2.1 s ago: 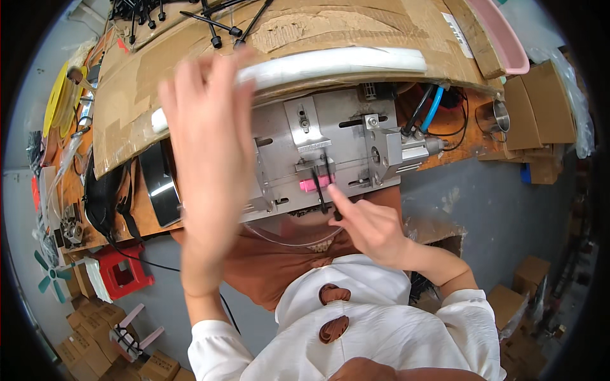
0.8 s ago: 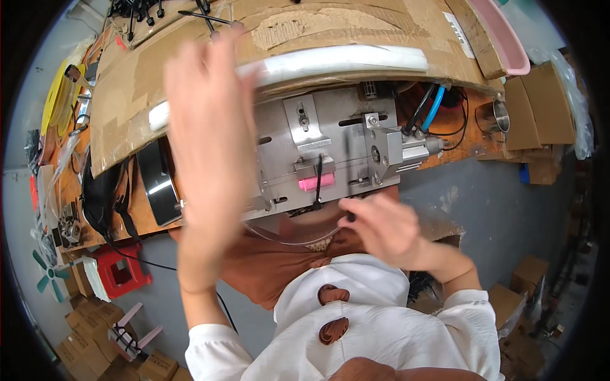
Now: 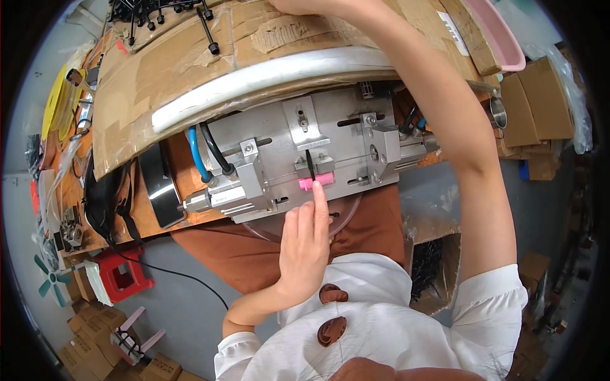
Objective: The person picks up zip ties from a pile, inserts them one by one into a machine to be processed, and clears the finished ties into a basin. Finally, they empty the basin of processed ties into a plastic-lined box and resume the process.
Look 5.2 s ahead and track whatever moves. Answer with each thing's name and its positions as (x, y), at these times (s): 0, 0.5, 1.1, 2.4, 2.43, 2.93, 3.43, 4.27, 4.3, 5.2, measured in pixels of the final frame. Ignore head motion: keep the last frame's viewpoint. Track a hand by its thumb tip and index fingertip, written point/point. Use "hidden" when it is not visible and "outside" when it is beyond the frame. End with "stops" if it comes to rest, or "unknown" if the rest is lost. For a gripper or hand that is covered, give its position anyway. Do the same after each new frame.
black zip tie: (309, 81) (349, 174) (313, 181) hidden hidden hidden hidden hidden hidden hidden
black zip tie: (207, 30) (207, 30) (253, 154) (316, 192) (316, 192) (316, 192) (316, 192) hidden hidden hidden
black zip tie: hidden hidden hidden (209, 24) (209, 24) (209, 24) (224, 46) (305, 174) (306, 172) (312, 229)
black zip tie: hidden hidden hidden hidden hidden hidden hidden (448, 6) (448, 6) (312, 176)
bunch of black zip ties: hidden hidden hidden outside outside outside (298, 15) stops
left hand: (316, 221)/(312, 184) (277, 167)/(275, 116) (274, 211)/(272, 172) (184, 13)/outside (185, 15)/outside (189, 36)/(200, 10) (221, 75)/(230, 57) (308, 228)/(310, 186) (309, 226)/(311, 184) (217, 29)/(215, 15)
right hand: outside (354, 212)/(349, 185) (332, 219)/(324, 182) outside outside (285, 20)/outside outside outside outside (320, 219)/(312, 184)

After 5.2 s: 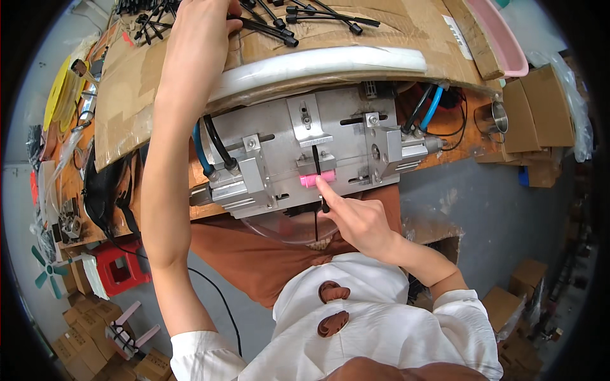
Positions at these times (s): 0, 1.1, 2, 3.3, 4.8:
black zip tie: hidden (315, 166) (303, 212) hidden hidden
black zip tie: hidden outside (319, 179) hidden hidden
black zip tie: hidden (212, 27) (215, 36) (302, 213) hidden
black zip tie: hidden hidden hidden (260, 30) (303, 213)
left hand: (233, 20)/(232, 6) (315, 221)/(320, 179) (209, 87)/(215, 58) (258, 38)/(257, 24) (282, 27)/(297, 17)
right hand: (324, 217)/(318, 181) (446, 19)/outside (328, 219)/(318, 183) (328, 219)/(320, 185) (330, 218)/(325, 187)

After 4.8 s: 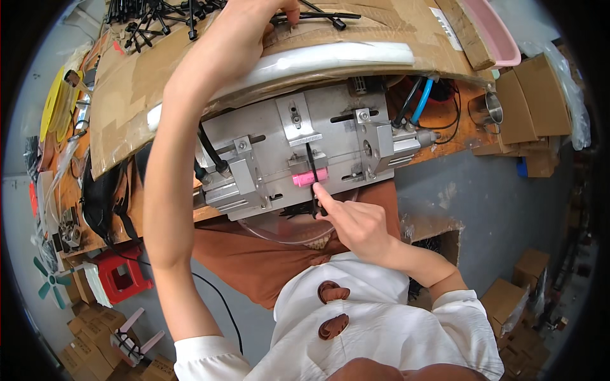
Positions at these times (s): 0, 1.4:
black zip tie: (316, 15) (311, 157)
left hand: (268, 26)/(282, 15) (302, 195)/(316, 147)
right hand: (326, 215)/(318, 184) (371, 186)/(374, 160)

